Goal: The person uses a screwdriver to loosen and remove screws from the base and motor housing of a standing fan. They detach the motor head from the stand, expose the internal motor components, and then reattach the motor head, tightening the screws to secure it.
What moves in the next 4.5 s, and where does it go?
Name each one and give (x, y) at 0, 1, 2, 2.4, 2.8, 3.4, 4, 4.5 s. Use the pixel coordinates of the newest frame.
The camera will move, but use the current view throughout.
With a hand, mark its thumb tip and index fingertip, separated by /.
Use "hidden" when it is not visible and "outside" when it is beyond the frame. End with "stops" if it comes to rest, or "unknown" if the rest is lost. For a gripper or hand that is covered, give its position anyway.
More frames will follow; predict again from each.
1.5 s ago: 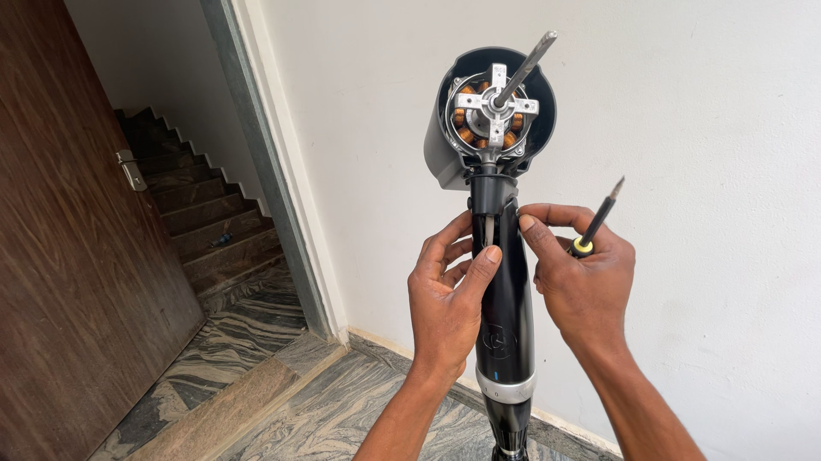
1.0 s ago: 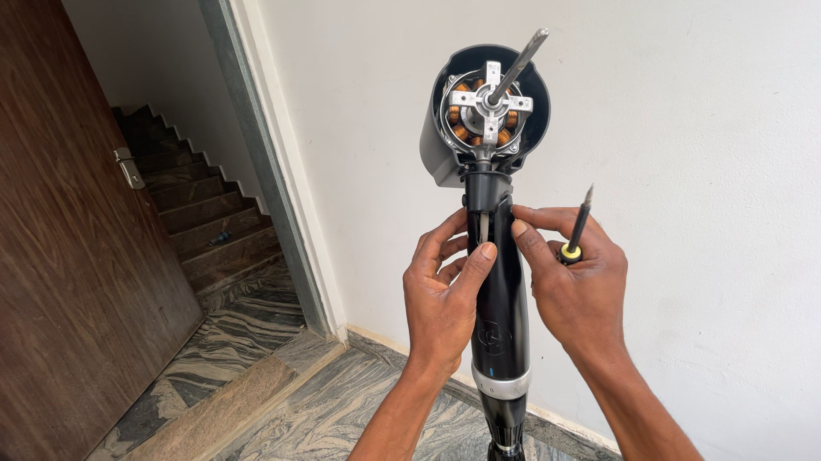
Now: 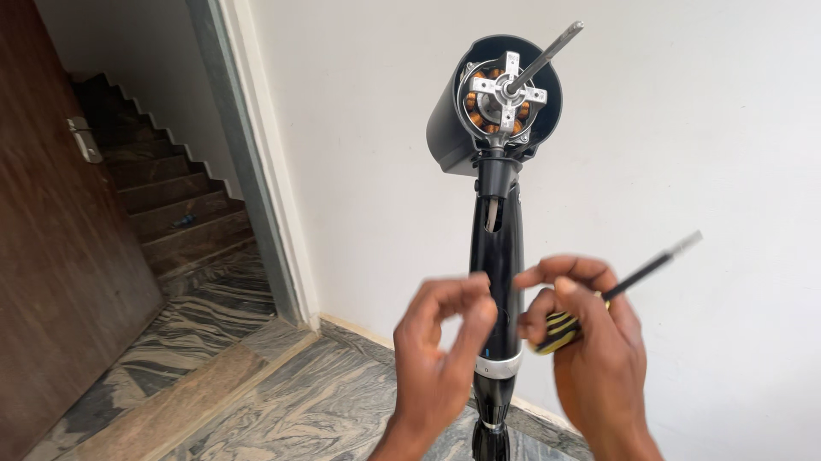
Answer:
yellow and black screwdriver: (603, 300) (363, 270) (355, 206) (357, 209) (364, 213) (373, 221) (369, 228) (368, 220)
left hand: (489, 305)/(482, 281) (343, 297)/(346, 281) (336, 205)/(348, 187) (339, 207)/(352, 188) (343, 206)/(363, 195) (357, 223)/(375, 211) (363, 238)/(379, 235) (362, 226)/(376, 227)
right hand: (566, 279)/(544, 272) (432, 264)/(486, 239) (443, 268)/(491, 252) (437, 270)/(485, 256) (431, 269)/(481, 254) (437, 274)/(488, 259) (429, 273)/(482, 256) (427, 272)/(479, 255)

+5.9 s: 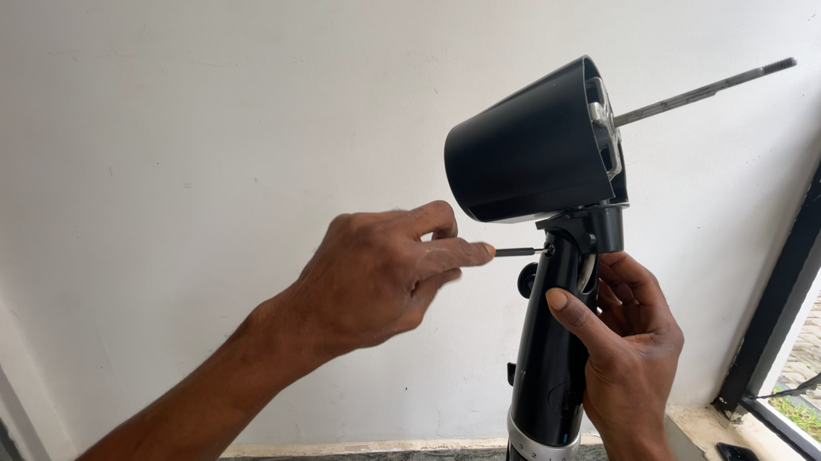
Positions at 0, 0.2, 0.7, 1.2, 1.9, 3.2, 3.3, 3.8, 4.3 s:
yellow and black screwdriver: (498, 252) (458, 269) (457, 261) (450, 262) (449, 260) (444, 277) (471, 267) (448, 260) (444, 257)
left hand: (464, 281)/(481, 259) (467, 264)/(469, 272) (473, 286)/(458, 262) (461, 279)/(468, 261) (470, 277)/(444, 273) (452, 261)/(441, 292) (456, 265)/(440, 287) (453, 262)/(447, 259) (467, 272)/(450, 255)

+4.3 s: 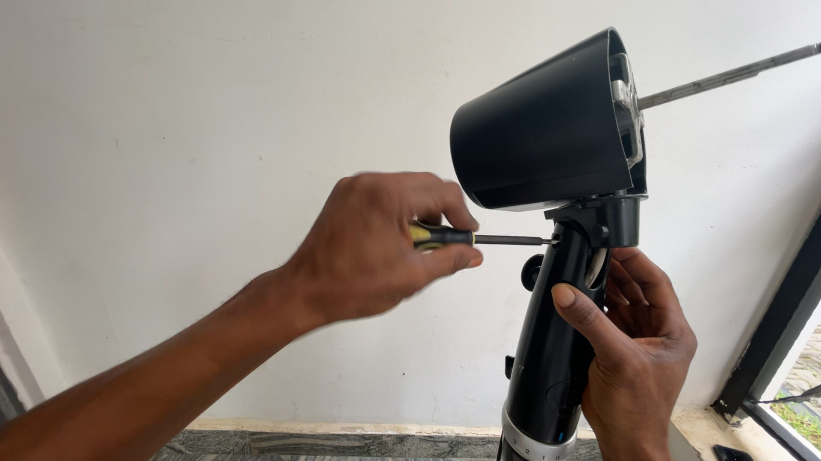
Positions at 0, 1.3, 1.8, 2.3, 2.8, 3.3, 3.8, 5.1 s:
yellow and black screwdriver: (458, 237) (474, 243) (456, 239) (468, 239) (481, 238) (478, 243) (473, 237) (485, 249)
left hand: (482, 255)/(464, 236) (462, 239)/(446, 263) (466, 252)/(437, 243) (462, 241)/(451, 252) (466, 247)/(469, 236) (468, 243)/(448, 270) (466, 256)/(455, 231) (472, 253)/(453, 269)

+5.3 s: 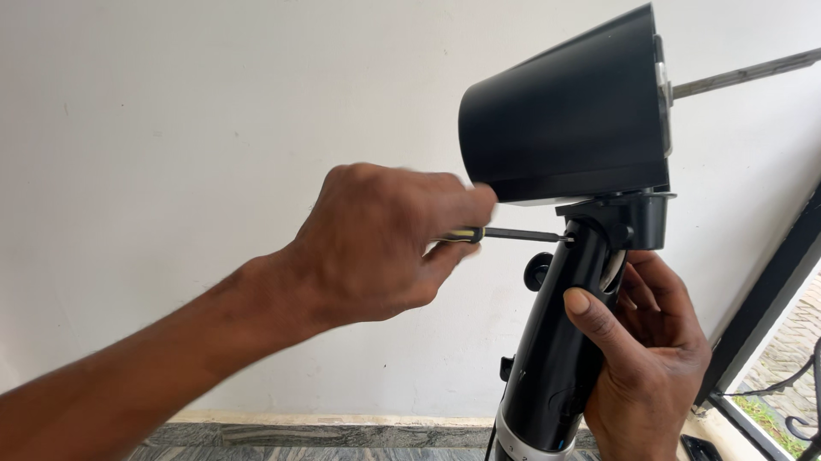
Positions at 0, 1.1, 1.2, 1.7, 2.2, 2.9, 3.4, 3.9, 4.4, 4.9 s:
yellow and black screwdriver: (473, 233) (500, 236) (468, 237) (470, 238) (470, 237) (462, 240) (472, 230) (463, 244) (492, 235) (492, 245)
left hand: (483, 247)/(473, 231) (477, 250)/(483, 219) (480, 259)/(466, 227) (480, 251)/(458, 262) (472, 248)/(458, 244) (477, 265)/(473, 235) (484, 245)/(459, 253) (477, 253)/(448, 271) (458, 233)/(444, 240) (483, 244)/(448, 281)
right hand: (575, 292)/(619, 248) (570, 290)/(609, 246) (572, 290)/(612, 246) (572, 288)/(613, 243) (570, 290)/(610, 247) (566, 283)/(603, 240) (572, 286)/(606, 250) stops

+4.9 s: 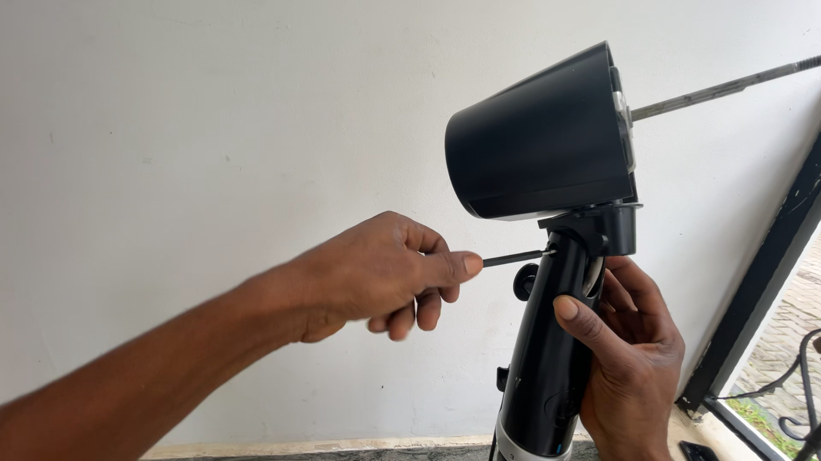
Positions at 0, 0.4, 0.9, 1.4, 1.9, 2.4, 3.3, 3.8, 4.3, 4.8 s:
yellow and black screwdriver: (485, 262) (464, 263) (480, 261) (460, 271) (480, 280) (468, 286) (476, 288) (488, 303) (480, 359) (473, 413)
small metal nut: hidden hidden hidden hidden hidden (587, 245) (613, 241) hidden hidden hidden
left hand: (476, 261)/(443, 302) (479, 280)/(463, 261) (487, 273)/(464, 277) (480, 274)/(445, 288) (503, 297)/(479, 282) (495, 304)/(458, 290) (494, 304)/(470, 290) (503, 320)/(480, 301) unknown
right hand: (564, 302)/(597, 256) (572, 310)/(601, 261) (584, 306)/(605, 252) (597, 276)/(575, 243) (605, 287)/(591, 265) (603, 267)/(582, 246) (624, 255)/(609, 238) (593, 285)/(575, 276) (540, 446)/(533, 444) outside

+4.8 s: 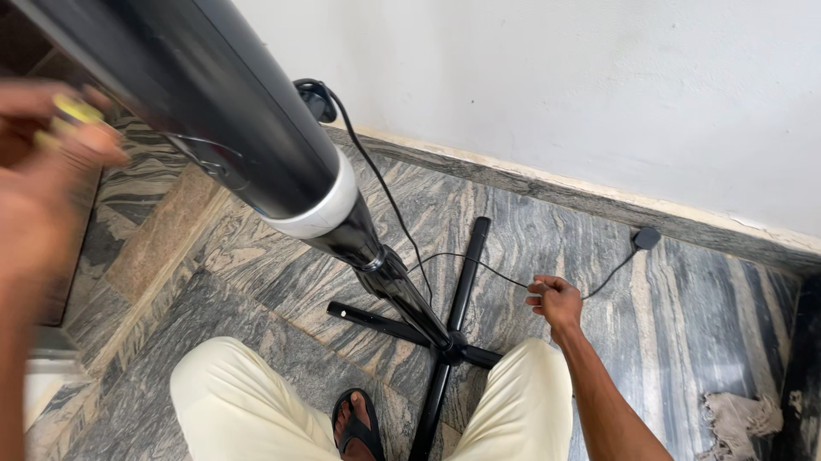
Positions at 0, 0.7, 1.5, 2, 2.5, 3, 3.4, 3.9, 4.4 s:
yellow and black screwdriver: (77, 113) (317, 259) (385, 219) (397, 219) (290, 206) (140, 246) (176, 302) (167, 323) (153, 323)
small metal nut: hidden hidden hidden hidden (297, 194) (146, 227) (200, 286) (182, 310) (172, 307)
left hand: (100, 114)/(79, 85) (319, 246)/(322, 248) (384, 222)/(386, 218) (394, 222)/(393, 224) (297, 203)/(300, 195) (145, 238)/(158, 226) (180, 286)/(220, 289) (170, 294)/(217, 317) (160, 290)/(203, 323)
right hand: (538, 282)/(535, 278) (421, 330)/(429, 311) (454, 334)/(460, 329) (457, 331)/(462, 330) (421, 337)/(427, 338) (409, 319)/(420, 320) (231, 318)/(225, 288) (197, 337)/(184, 302) (186, 330)/(176, 297)

